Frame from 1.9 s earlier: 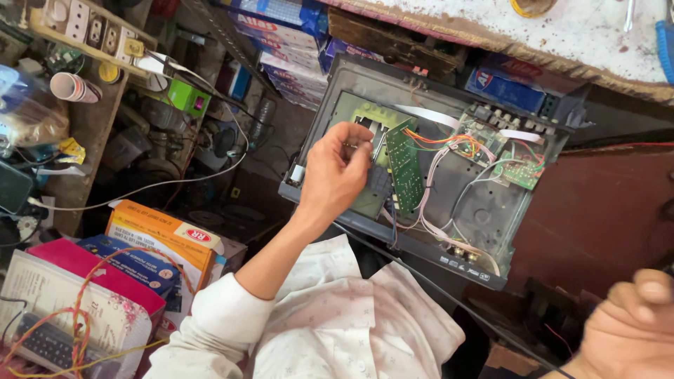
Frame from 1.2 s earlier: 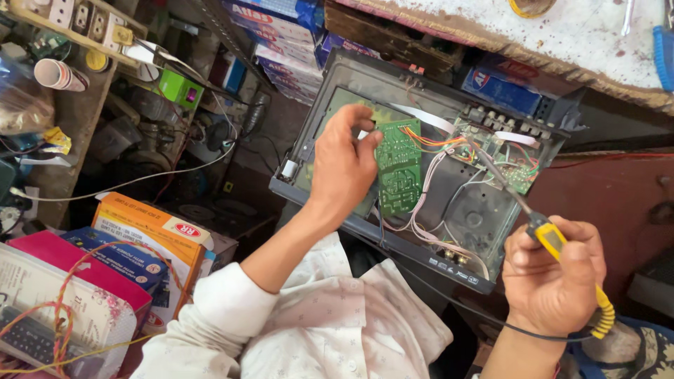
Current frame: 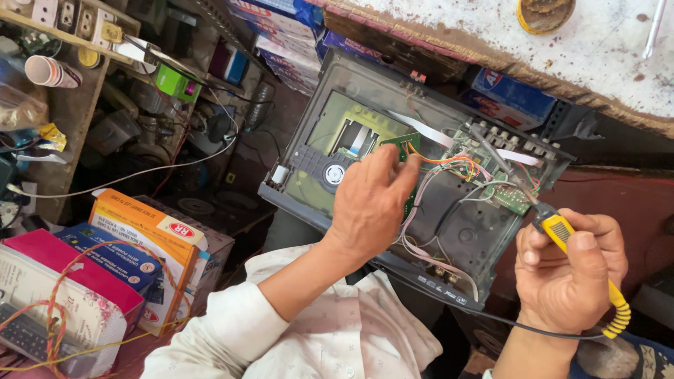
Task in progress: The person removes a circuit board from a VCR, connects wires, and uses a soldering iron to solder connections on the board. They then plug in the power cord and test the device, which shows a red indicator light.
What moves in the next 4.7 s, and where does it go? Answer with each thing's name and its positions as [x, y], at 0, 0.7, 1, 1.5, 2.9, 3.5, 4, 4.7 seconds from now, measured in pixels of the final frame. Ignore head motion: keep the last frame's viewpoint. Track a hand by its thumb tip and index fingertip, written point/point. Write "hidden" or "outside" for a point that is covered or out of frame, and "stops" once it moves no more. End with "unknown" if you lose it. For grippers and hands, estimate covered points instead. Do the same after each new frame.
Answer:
yellow soldering iron: [554, 224] [555, 209] [567, 184] [641, 170] [552, 113] [569, 109] [558, 132] [528, 127]
left hand: [402, 184]/[417, 154] [385, 180]/[400, 161] [379, 178]/[394, 155] stops
right hand: [586, 238]/[569, 238] [587, 216]/[574, 219] [579, 202]/[584, 191] [669, 184]/[638, 203] [579, 108]/[577, 120] [600, 124]/[587, 123] [615, 139]/[587, 143] [560, 121]/[552, 116]

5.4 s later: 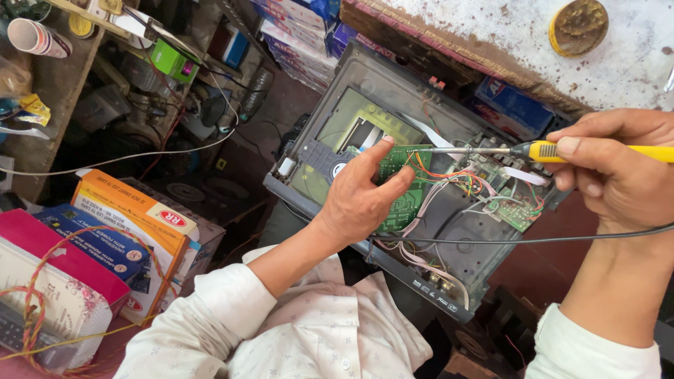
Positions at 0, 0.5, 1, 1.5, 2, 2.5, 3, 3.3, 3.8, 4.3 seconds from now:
yellow soldering iron: [542, 151] [542, 144] [541, 146] [539, 147] [545, 145] [590, 156] [569, 221] [552, 246] [500, 174] [488, 179]
left hand: [394, 185]/[412, 171] [395, 184]/[412, 170] [395, 184]/[412, 170] [396, 184]/[413, 171] [401, 185]/[412, 175] [395, 187]/[410, 178] [406, 186]/[397, 177] [401, 189]/[403, 177] [399, 188]/[408, 178] [414, 191]/[405, 168]
right hand: [574, 144]/[565, 140] [573, 137]/[562, 130] [569, 137]/[562, 130] [566, 140]/[562, 138] [582, 141]/[578, 139] outside/[611, 178] [663, 264]/[581, 229] [635, 280]/[567, 246] [449, 202]/[482, 196] [429, 194]/[464, 196]

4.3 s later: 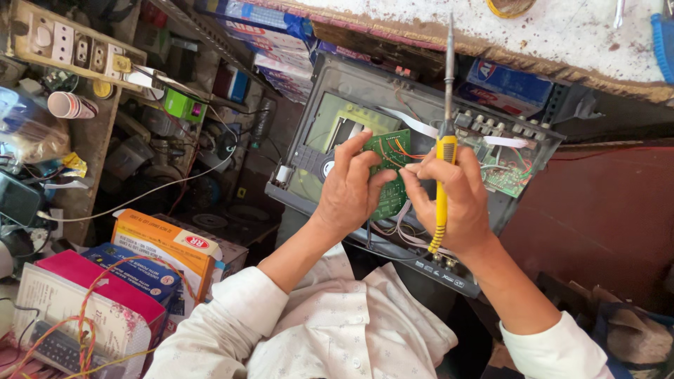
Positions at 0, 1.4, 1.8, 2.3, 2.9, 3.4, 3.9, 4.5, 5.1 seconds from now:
yellow soldering iron: [448, 145] [506, 145] [480, 138] [435, 134] [441, 126] [437, 120] [452, 124] [447, 123] outside
green circuit board: [388, 174] [394, 171] [389, 174] [386, 174] [385, 174] [383, 173] [382, 173] [385, 168] [360, 186]
thin orange, red and green wires: [413, 159] [421, 159] [415, 160] [402, 159] [399, 157] [397, 157] [399, 158] [397, 154] [385, 169]
left hand: [392, 174]/[377, 154] [386, 160]/[381, 156] [394, 168]/[389, 163] [386, 170]/[381, 165] [382, 166]/[377, 161] [381, 166]/[380, 159] [385, 170]/[382, 162] [384, 168]/[379, 160] [357, 180]/[350, 181]
right hand: [402, 172]/[425, 165] [451, 161]/[475, 170] [430, 169]/[458, 165] [399, 166]/[419, 159] [396, 160]/[420, 151] [394, 162]/[418, 147] [405, 162]/[429, 149] [408, 157]/[430, 147] [469, 43]/[530, 15]

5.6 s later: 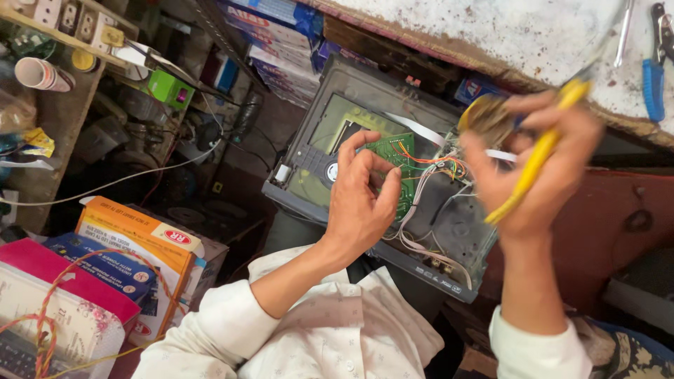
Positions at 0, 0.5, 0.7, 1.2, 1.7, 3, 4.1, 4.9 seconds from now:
yellow soldering iron: [572, 93] [469, 180] [464, 183] [496, 167] [623, 79] [509, 146] [492, 184] [579, 218]
round yellow flux tin: [487, 120] [421, 183] [418, 184] [448, 167] [586, 47] [581, 53] stops
left hand: [396, 173]/[388, 173] [405, 183]/[396, 182] [402, 182]/[394, 182] [399, 178]/[391, 179] [387, 164]/[382, 164] [388, 167]/[384, 167] [385, 163]/[380, 171] [391, 161]/[387, 164]
right hand: [465, 143]/[533, 124] [406, 199]/[440, 193] [403, 201]/[436, 196] [432, 181]/[469, 180] [567, 72]/[608, 62] [541, 152]/[519, 146] [514, 194]/[507, 184] [581, 254]/[588, 231]

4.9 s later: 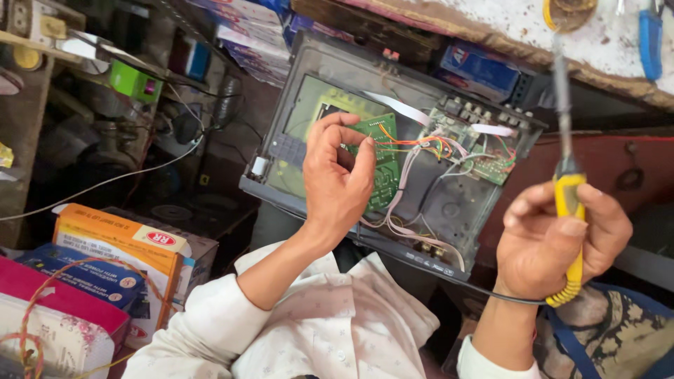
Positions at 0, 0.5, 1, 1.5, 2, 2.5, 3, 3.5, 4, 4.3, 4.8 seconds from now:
yellow soldering iron: [569, 186] [569, 110] [495, 109] [509, 108] [488, 95] [484, 100] [407, 110] [477, 102] [525, 177] [501, 203] [469, 209]
thin orange, red and green wires: [405, 144] [406, 141] [405, 138] [403, 140] [405, 138] [405, 137] [390, 138] [403, 140] [411, 145] stops
left hand: [369, 140]/[365, 144] [377, 141]/[375, 134] [373, 140]/[370, 136] [373, 140]/[368, 135] [372, 141]/[368, 138] [372, 141]/[367, 137] [374, 146]/[370, 140] [366, 135]/[360, 136] [372, 136]/[366, 141] stops
right hand: [571, 224]/[578, 199] [494, 136]/[526, 139] [441, 142]/[473, 132] [448, 132]/[480, 132] [436, 131]/[467, 119] [434, 129]/[466, 122] [389, 142]/[400, 133] [423, 142]/[460, 130] [533, 236]/[544, 185] [508, 225]/[520, 211] [475, 225]/[479, 215]

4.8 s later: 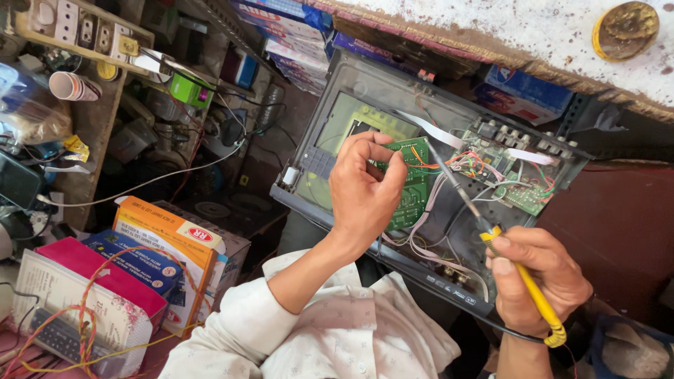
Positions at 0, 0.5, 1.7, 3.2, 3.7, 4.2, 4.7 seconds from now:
yellow soldering iron: [494, 239] [475, 235] [488, 211] [589, 172] [514, 229] [535, 223] [469, 172]
left hand: [398, 157]/[391, 160] [396, 156]/[389, 159] [395, 155]/[389, 158] [396, 156]/[388, 160] [399, 157]/[390, 160] [398, 157]/[389, 160] [380, 167]/[384, 156]
right hand: [499, 256]/[504, 247] [476, 251]/[480, 238] [508, 221]/[499, 207] [624, 199]/[609, 188] [548, 232]/[529, 229] [553, 245]/[544, 225] [438, 191]/[451, 188]

